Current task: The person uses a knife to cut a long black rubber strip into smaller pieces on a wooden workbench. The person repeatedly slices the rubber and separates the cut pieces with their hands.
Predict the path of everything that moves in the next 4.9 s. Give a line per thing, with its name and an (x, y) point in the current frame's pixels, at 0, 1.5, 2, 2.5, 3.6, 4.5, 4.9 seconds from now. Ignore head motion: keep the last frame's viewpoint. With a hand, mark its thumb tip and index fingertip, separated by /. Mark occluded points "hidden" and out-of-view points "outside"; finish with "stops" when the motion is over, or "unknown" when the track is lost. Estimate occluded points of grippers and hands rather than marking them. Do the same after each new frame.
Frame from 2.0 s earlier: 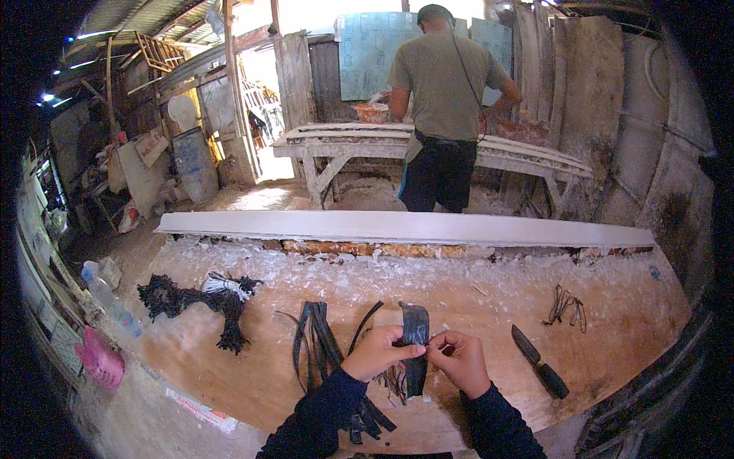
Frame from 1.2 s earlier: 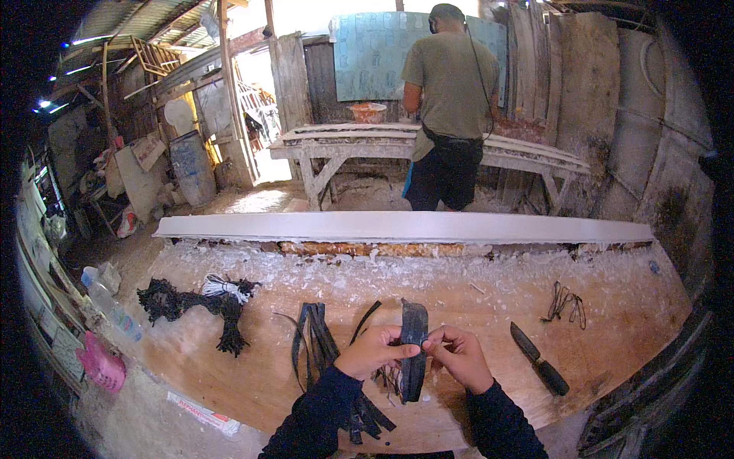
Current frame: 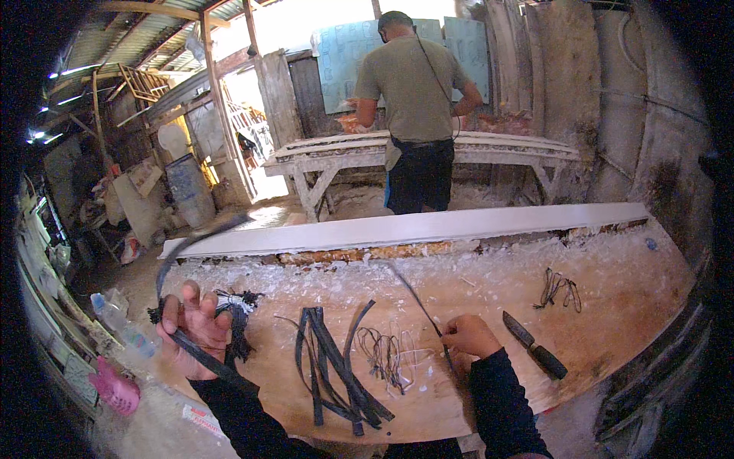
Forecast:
wide black rubber strip: (170, 324) (362, 303) (335, 306) (367, 316) (406, 332) stops
thin black rubber strip: (437, 329) (401, 318) stops
left hand: (161, 328)/(179, 330) (369, 322)/(369, 295) (337, 304)/(335, 293) (374, 318)/(373, 307) (410, 344)/(410, 333) (410, 340)/(406, 340) (410, 340)/(410, 343)
right hand: (444, 342)/(447, 338) (539, 274)/(535, 278) (528, 281)/(533, 279) (515, 290)/(520, 269) (415, 339)/(414, 338) (417, 341)/(421, 342) (417, 343)/(419, 344)

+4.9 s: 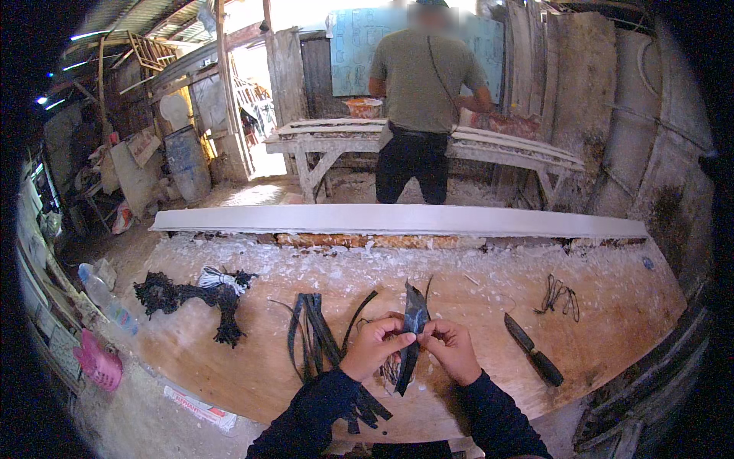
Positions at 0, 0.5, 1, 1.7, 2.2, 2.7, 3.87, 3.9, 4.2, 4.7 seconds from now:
wide black rubber strip: (413, 329) (386, 320) (270, 291) (356, 310) (415, 327) (415, 324) (379, 334) (372, 331) (304, 302) (284, 299)
thin black rubber strip: hidden (416, 329) (440, 345) (436, 343) (448, 363) stops
thin black rubber strip: hidden hidden hidden hidden hidden hidden (410, 327) (408, 324) (390, 315) (445, 323)
left hand: (414, 336)/(413, 339) (367, 319)/(379, 311) (248, 285)/(261, 274) (351, 305)/(350, 302) (416, 345)/(415, 325) (413, 338)/(407, 340) (363, 316)/(376, 315) (353, 311)/(366, 309) (283, 284)/(292, 282) (275, 280)/(281, 282)
right hand: (420, 340)/(422, 340) (425, 342)/(428, 343) (444, 355)/(447, 350) (439, 336)/(445, 338) (420, 339)/(417, 342) (421, 339)/(421, 340) (425, 343)/(428, 341) (426, 345)/(429, 343) (436, 345)/(438, 343) (447, 331)/(450, 328)

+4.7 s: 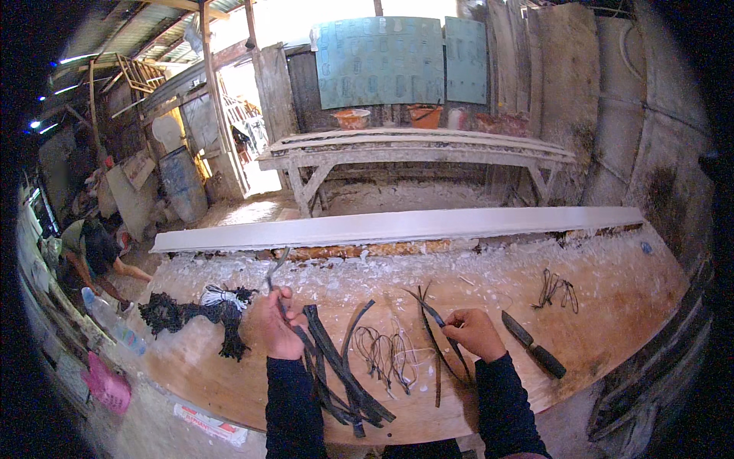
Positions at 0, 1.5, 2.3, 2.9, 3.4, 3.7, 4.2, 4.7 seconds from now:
wide black rubber strip: (283, 311) (417, 302) (390, 325) (399, 298) (401, 276) (403, 302) (406, 304) (411, 309)
thin black rubber strip: (442, 325) (423, 349) stops
left hand: (274, 294)/(280, 295) (354, 318)/(353, 314) (399, 330)/(403, 330) (334, 307)/(331, 307) (388, 328)/(385, 325) (404, 334)/(400, 335) (401, 334)/(404, 331) (405, 338)/(406, 340)
right hand: (445, 333)/(448, 329) (487, 287)/(482, 284) (419, 329)/(413, 320) (480, 296)/(478, 297) (434, 319)/(432, 318) (416, 334)/(414, 331) stops

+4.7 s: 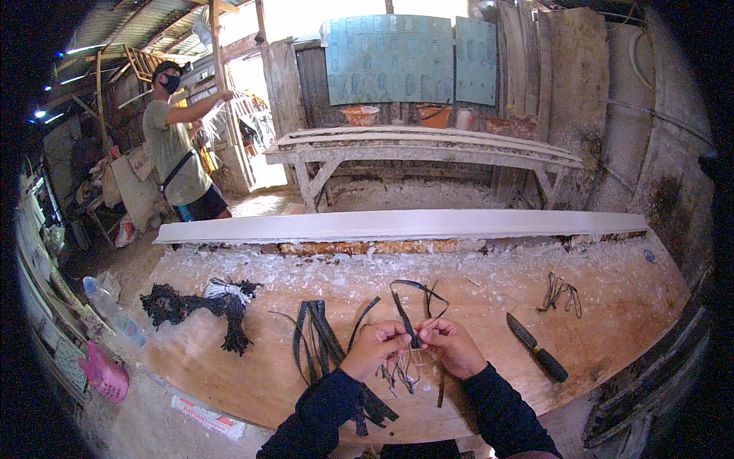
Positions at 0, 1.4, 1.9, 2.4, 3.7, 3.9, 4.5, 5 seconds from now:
wide black rubber strip: (417, 308) (395, 304) (416, 311) (424, 333) (429, 330) (430, 332) (425, 328) (428, 322)
left hand: (410, 337)/(412, 339) (413, 336)/(411, 339) (406, 341)/(401, 336) (400, 339)/(397, 334) (412, 355)/(406, 352) (413, 355)/(406, 353) (421, 358)/(415, 360) (418, 355)/(412, 354)
right hand: (424, 332)/(419, 330) (419, 338)/(421, 335) (435, 325)/(447, 301) (442, 319)/(440, 315) (452, 316)/(446, 311) (453, 314)/(446, 307) (449, 313)/(446, 301) (428, 326)/(435, 321)

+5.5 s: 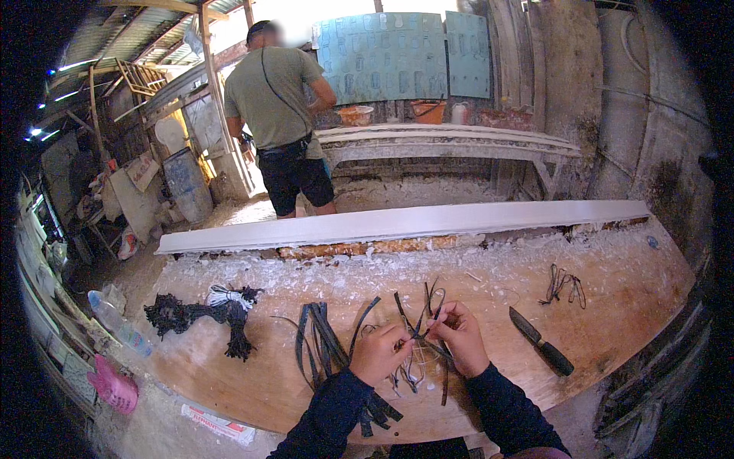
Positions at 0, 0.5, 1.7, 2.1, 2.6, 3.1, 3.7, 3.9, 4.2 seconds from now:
wide black rubber strip: (431, 318) (428, 312) (429, 331) (432, 332) (423, 331) (389, 311) (381, 312) stops
left hand: (411, 342)/(404, 341) (411, 336)/(404, 335) (423, 358)/(429, 353) (427, 354)/(431, 353) (427, 349)/(425, 353) (398, 324)/(400, 329) stops
right hand: (432, 324)/(439, 316) (441, 315)/(446, 312) (431, 323)/(439, 324) (432, 322)/(439, 321) (427, 326)/(433, 323) (419, 349)/(406, 335) (420, 335)/(421, 332) (425, 329)/(423, 329) (422, 332)/(417, 328)

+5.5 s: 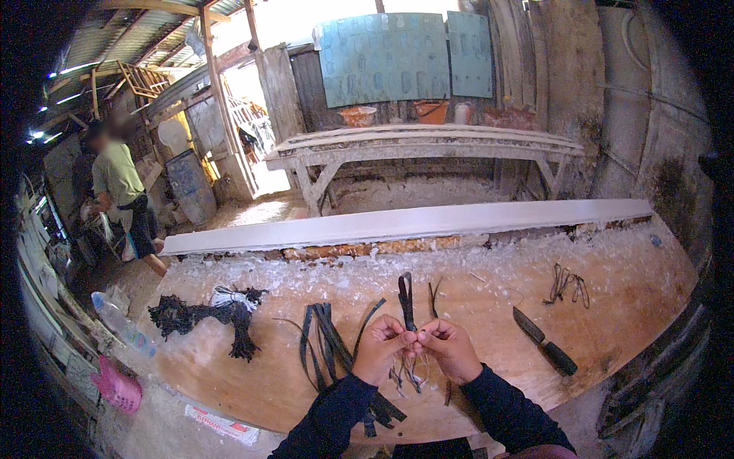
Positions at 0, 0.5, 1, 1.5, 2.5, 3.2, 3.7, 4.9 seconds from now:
wide black rubber strip: (407, 306) (416, 302) (423, 308) (441, 313) (428, 336) (430, 325) (431, 325) (421, 336)
left hand: (411, 332)/(400, 333) (410, 333)/(405, 331) (410, 334)/(402, 333) (410, 335)/(402, 316) (419, 344)/(407, 331) (414, 336)/(397, 325) (411, 335)/(406, 332) (416, 342)/(415, 337)
right hand: (423, 335)/(420, 335) (421, 339)/(418, 334) (418, 350)/(417, 345) (423, 343)/(423, 336) (431, 329)/(430, 329) (421, 337)/(421, 330) (421, 338)/(422, 333) (427, 341)/(424, 340)

